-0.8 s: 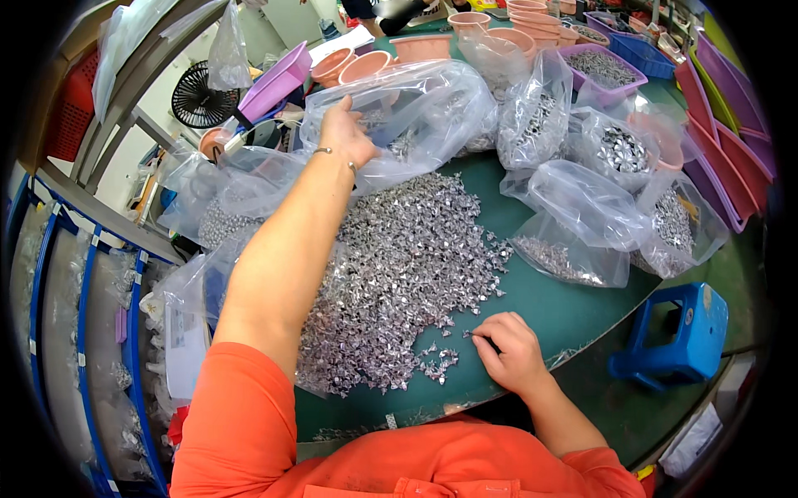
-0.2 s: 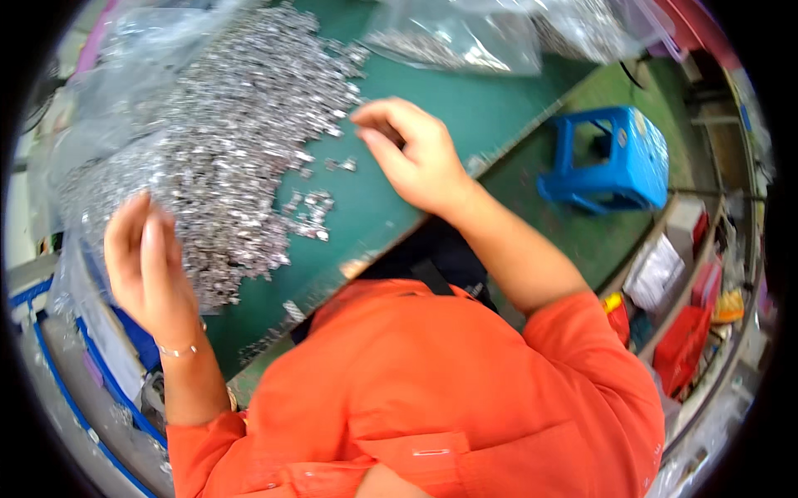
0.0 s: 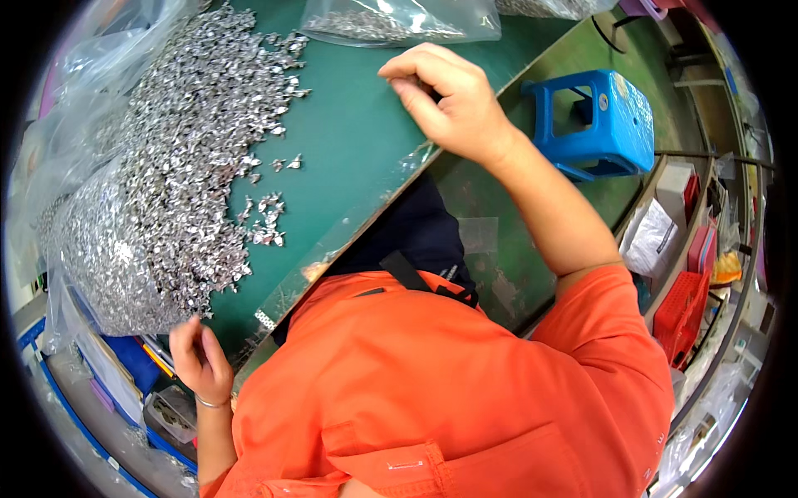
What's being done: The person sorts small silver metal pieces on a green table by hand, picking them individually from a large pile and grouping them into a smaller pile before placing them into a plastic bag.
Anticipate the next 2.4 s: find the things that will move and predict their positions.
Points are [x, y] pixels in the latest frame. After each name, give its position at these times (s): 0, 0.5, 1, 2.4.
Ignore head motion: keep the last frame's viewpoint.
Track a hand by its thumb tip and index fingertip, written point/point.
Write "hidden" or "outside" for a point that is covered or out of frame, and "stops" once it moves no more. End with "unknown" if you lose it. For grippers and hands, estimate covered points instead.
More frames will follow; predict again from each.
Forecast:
left hand: [199, 330]/[193, 315] [269, 348]/[243, 331] [286, 337]/[262, 323] [289, 322]/[267, 307]
right hand: [393, 83]/[380, 75] [378, 147]/[366, 136] [375, 233]/[338, 227] [392, 209]/[346, 208]

